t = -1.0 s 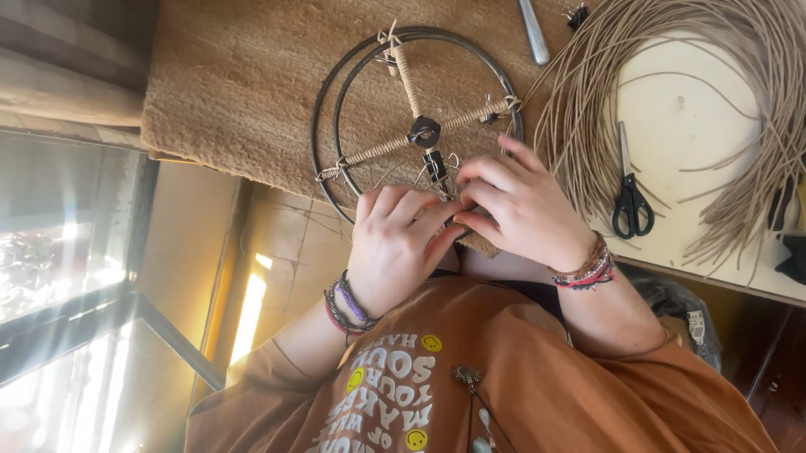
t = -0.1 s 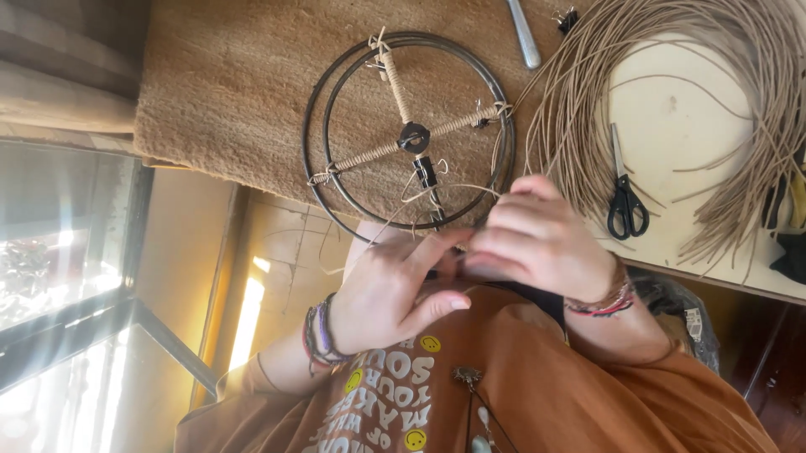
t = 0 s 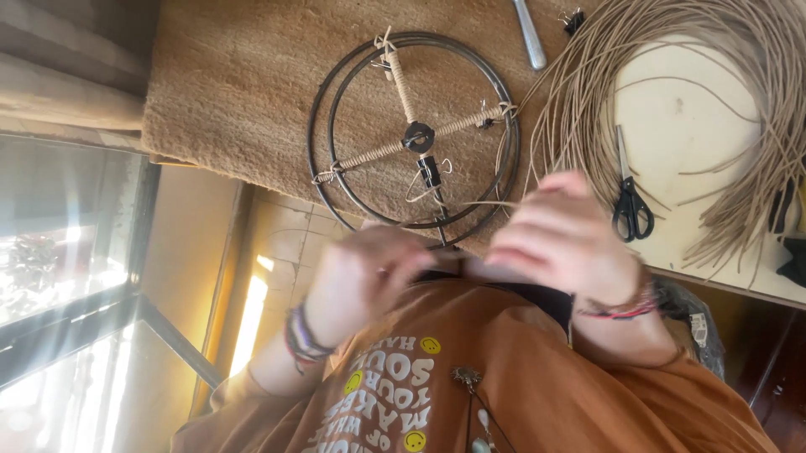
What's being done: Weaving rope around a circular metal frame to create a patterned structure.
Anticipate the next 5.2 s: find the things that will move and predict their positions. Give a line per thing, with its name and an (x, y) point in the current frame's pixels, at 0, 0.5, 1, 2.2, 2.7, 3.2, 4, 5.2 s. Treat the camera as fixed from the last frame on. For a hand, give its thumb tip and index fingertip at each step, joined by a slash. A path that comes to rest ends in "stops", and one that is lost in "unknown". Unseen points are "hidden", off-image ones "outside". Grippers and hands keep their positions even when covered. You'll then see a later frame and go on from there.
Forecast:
tan rope strand: (472, 226) (458, 226) (441, 225) (441, 234) (392, 232) (415, 254) (427, 243) (465, 198)
left hand: (436, 261)/(424, 263) (372, 241)/(385, 233) (342, 221)/(339, 212) (390, 245)/(392, 245) (454, 341)/(444, 328) (357, 257)/(340, 187) (319, 224)/(329, 228) (427, 206)/(427, 207)
right hand: (484, 256)/(500, 244) (528, 239)/(549, 226) (507, 247)/(531, 240) (498, 255)/(522, 248) (464, 263)/(490, 258) (519, 258)/(512, 248) (482, 233)/(479, 221) (509, 174)/(501, 175)

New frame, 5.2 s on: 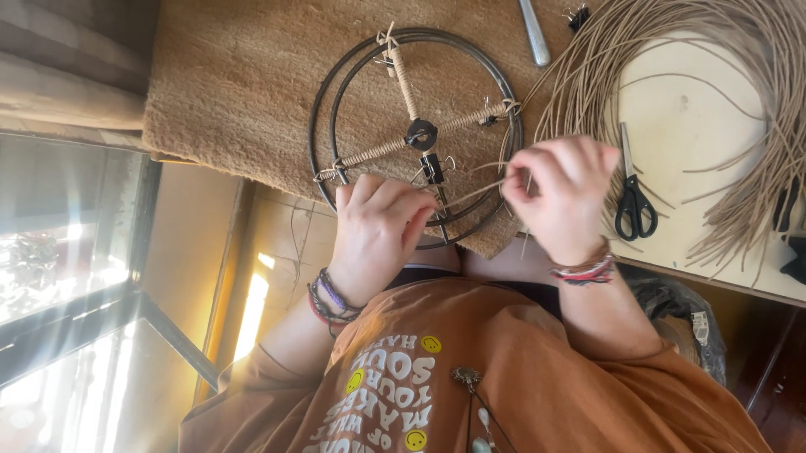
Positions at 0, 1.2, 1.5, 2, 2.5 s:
tan rope strand: (469, 195) (463, 206) (447, 220) (427, 225) (461, 224)
left hand: (431, 203)/(430, 204) (455, 302)/(458, 233) (366, 231)/(357, 224) (422, 250)/(419, 239) (445, 282)/(447, 233)
right hand: (514, 171)/(506, 172) (457, 263)/(484, 252) (491, 247)/(518, 242) (475, 240)/(494, 241) (456, 254)/(489, 242)

